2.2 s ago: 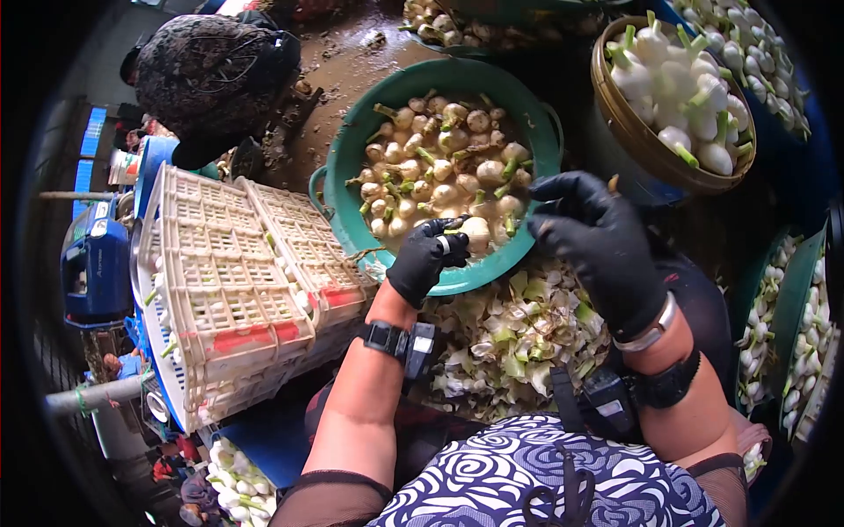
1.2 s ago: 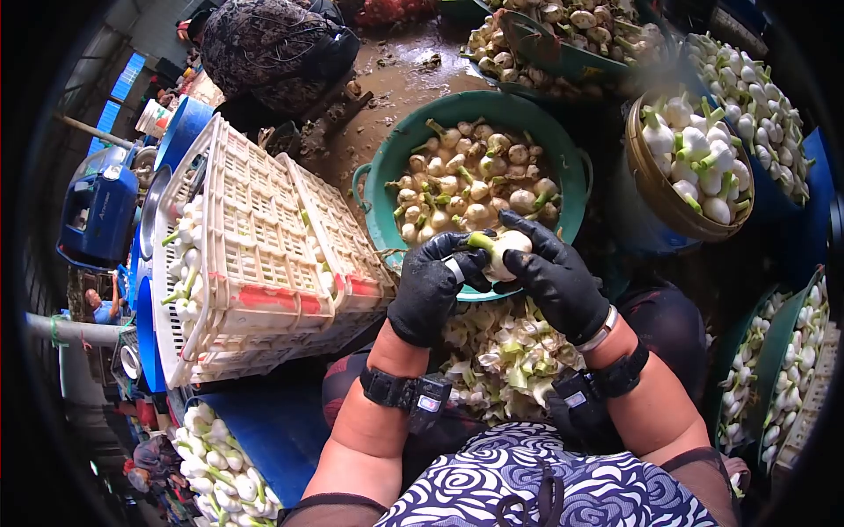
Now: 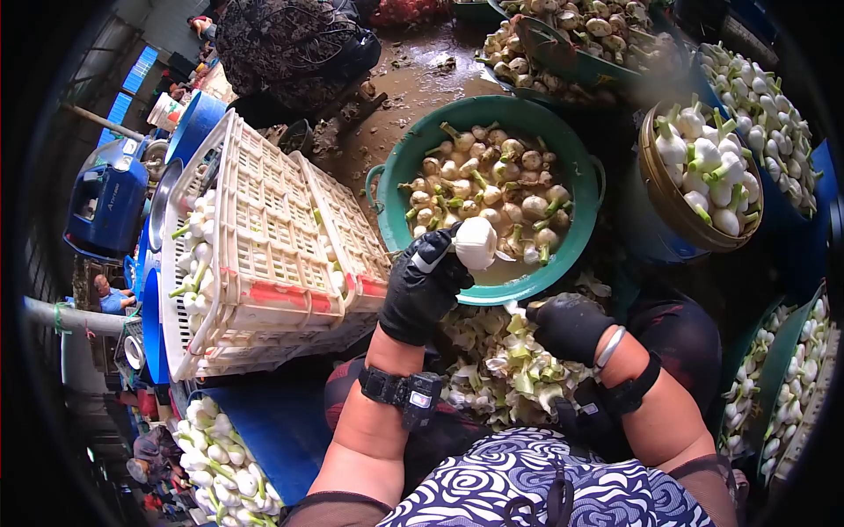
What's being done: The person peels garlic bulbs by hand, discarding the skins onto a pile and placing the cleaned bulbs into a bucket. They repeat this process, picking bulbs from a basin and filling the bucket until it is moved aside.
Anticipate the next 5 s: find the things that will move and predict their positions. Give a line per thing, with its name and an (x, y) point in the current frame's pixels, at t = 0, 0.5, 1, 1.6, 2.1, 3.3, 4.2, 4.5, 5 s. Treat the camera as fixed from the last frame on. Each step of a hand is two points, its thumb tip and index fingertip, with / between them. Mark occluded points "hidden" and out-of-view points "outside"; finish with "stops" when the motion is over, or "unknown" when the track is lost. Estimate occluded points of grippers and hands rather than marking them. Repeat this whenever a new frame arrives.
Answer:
garlic bulb with green stem: (475, 242) (526, 237) (769, 141) hidden hidden hidden hidden hidden hidden
garlic bulb with green stem: hidden hidden hidden hidden hidden (539, 235) (536, 271) (491, 238) (514, 251)
left hand: (441, 239)/(465, 230) (514, 250)/(521, 235) (759, 130)/(763, 127) (535, 186)/(532, 178) (516, 248)/(508, 234) (503, 241)/(514, 231) (506, 266)/(514, 235) (455, 226)/(472, 218) (483, 224)/(495, 224)
right hand: (539, 333)/(532, 322) (616, 251)/(613, 244) (754, 225)/(758, 214) (741, 215)/(737, 198) (653, 185)/(644, 179) (538, 232)/(538, 201) (540, 248)/(524, 242) (523, 312)/(515, 299) (522, 276)/(534, 236)

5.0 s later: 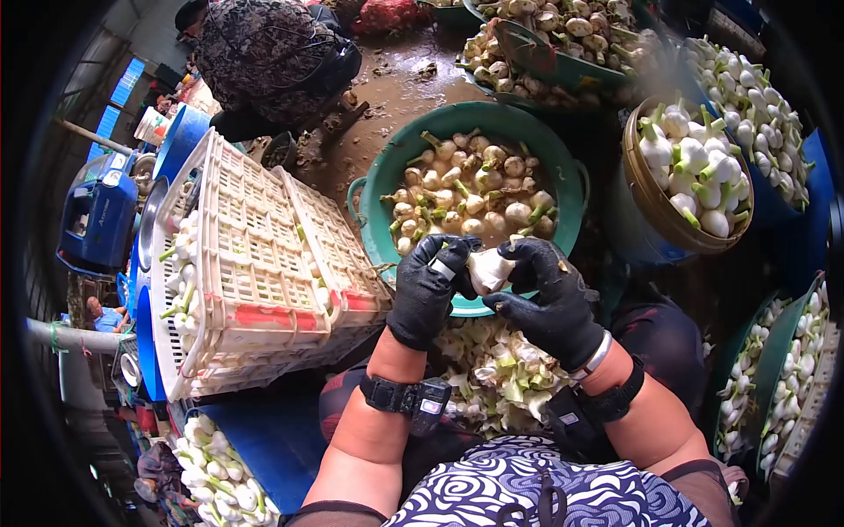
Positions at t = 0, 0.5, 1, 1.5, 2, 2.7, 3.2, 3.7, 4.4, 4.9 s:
garlic bulb with green stem: (489, 270) (473, 270) (494, 279) (470, 261) (590, 218) hidden hidden hidden hidden hidden
garlic bulb with green stem: hidden hidden hidden hidden hidden hidden hidden (509, 250) (527, 284) (494, 269)
left hand: (457, 244)/(470, 242) (440, 241)/(457, 245) (462, 256)/(474, 249) (447, 246)/(464, 237) (572, 213)/(572, 203) (535, 138)/(538, 128) (474, 247)/(463, 244) (502, 254)/(502, 236) (460, 281)/(455, 277) (459, 266)/(476, 253)
right hand: (497, 296)/(509, 255) (505, 337)/(502, 330) (522, 267)/(515, 250) (495, 363)/(497, 356) (623, 271)/(621, 268) (719, 221)/(712, 197) (622, 204)/(612, 195) (520, 262)/(540, 215) (525, 321)/(526, 263) (490, 303)/(486, 243)

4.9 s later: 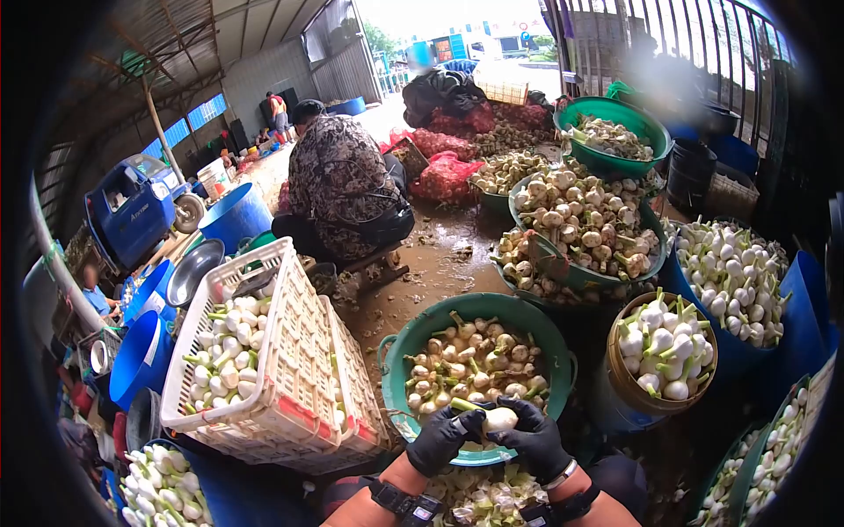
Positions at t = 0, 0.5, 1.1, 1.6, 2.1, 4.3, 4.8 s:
garlic bulb with green stem: (498, 420) (494, 420) (497, 435) (478, 431) (459, 410) (650, 364) (642, 359)
left hand: (476, 415)/(487, 410) (469, 421)/(478, 416) (471, 428)/(477, 419) (466, 417)/(475, 414) (438, 393)/(457, 396) (518, 443)/(521, 430) (518, 432)/(517, 426)
right hand: (493, 438)/(497, 403) (492, 427)/(493, 404) (511, 420)/(489, 427) (502, 423)/(495, 414) (569, 424)/(560, 413) (545, 476)/(554, 484) (632, 366)/(647, 353)

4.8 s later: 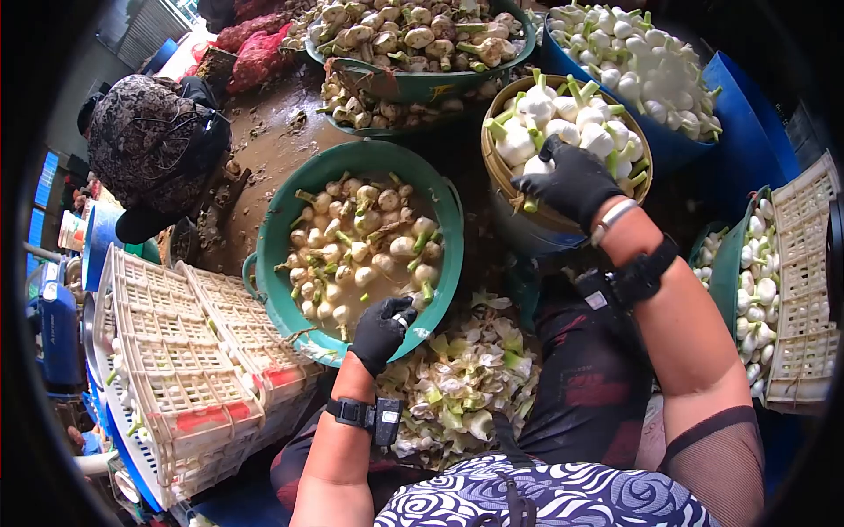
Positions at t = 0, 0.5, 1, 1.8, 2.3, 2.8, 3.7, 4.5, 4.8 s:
large garlic bulb with green stem: hidden hidden hidden hidden (375, 319) (347, 332) (349, 369) (351, 328) (353, 335)
left hand: (411, 314)/(408, 305) (427, 319)/(425, 309) (381, 311)/(379, 303) (425, 296)/(419, 293) (342, 337)/(359, 314) (311, 343)/(328, 335) (300, 343)/(314, 325) (339, 352)/(330, 336) (304, 352)/(304, 308)
right hand: (526, 183)/(545, 157) (544, 192)/(548, 163) (626, 151)/(634, 139) (620, 213)/(607, 194) (386, 364)/(351, 284) (351, 368)/(340, 299) (343, 351)/(330, 354) (359, 359)/(340, 296) (349, 339)/(342, 299)

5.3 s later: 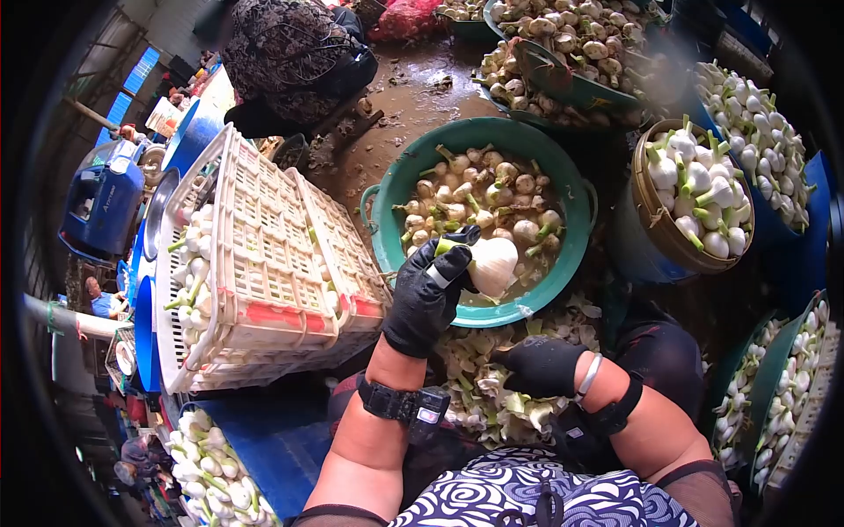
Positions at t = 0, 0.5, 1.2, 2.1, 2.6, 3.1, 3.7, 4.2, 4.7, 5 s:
large garlic bulb with green stem: (492, 265) (526, 267) (527, 279) (503, 275) (523, 287) (486, 263) (512, 287) (503, 270) (756, 198) (759, 176)
left hand: (458, 252)/(470, 239) (492, 260)/(502, 241) (489, 275)/(497, 266) (476, 273)/(485, 254) (507, 294)/(509, 266) (449, 249)/(466, 239) (494, 267)/(497, 255) (462, 251)/(482, 247) (508, 264)/(510, 244) (526, 269)/(523, 251)
right hand: (509, 378)/(500, 356) (518, 305)/(529, 232) (540, 276)/(523, 258) (523, 357)/(512, 334) (535, 302)/(539, 279) (526, 344)/(525, 335) (533, 305)/(531, 279) (535, 326)/(533, 293) (746, 198)/(749, 171) (754, 175)/(767, 167)

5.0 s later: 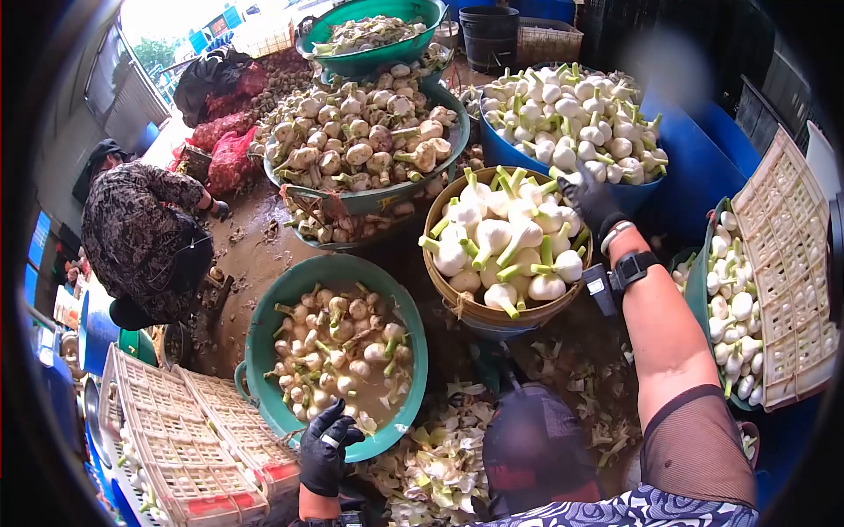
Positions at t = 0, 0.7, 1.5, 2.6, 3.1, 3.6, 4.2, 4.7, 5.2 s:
large garlic bulb with green stem: (570, 178) (498, 140) hidden hidden hidden hidden hidden hidden hidden
garlic bulb with green stem: hidden hidden hidden (319, 440) (305, 439) (317, 442) (336, 444) (329, 471) (334, 476)
left hand: (344, 424)/(342, 405) (353, 425)/(348, 406) (356, 406)/(339, 403) (299, 446)/(307, 434) (288, 445)/(297, 437) (305, 455)/(303, 443) (318, 454)/(318, 443) (311, 474)/(320, 469) (323, 484)/(323, 477)
right hand: (561, 184)/(578, 160) (490, 155)/(491, 131) (379, 383)/(374, 376) (326, 460)/(307, 417) (312, 460)/(294, 413) (310, 440)/(313, 440) (329, 454)/(333, 438) (334, 469)/(323, 459) (337, 481)/(324, 466)

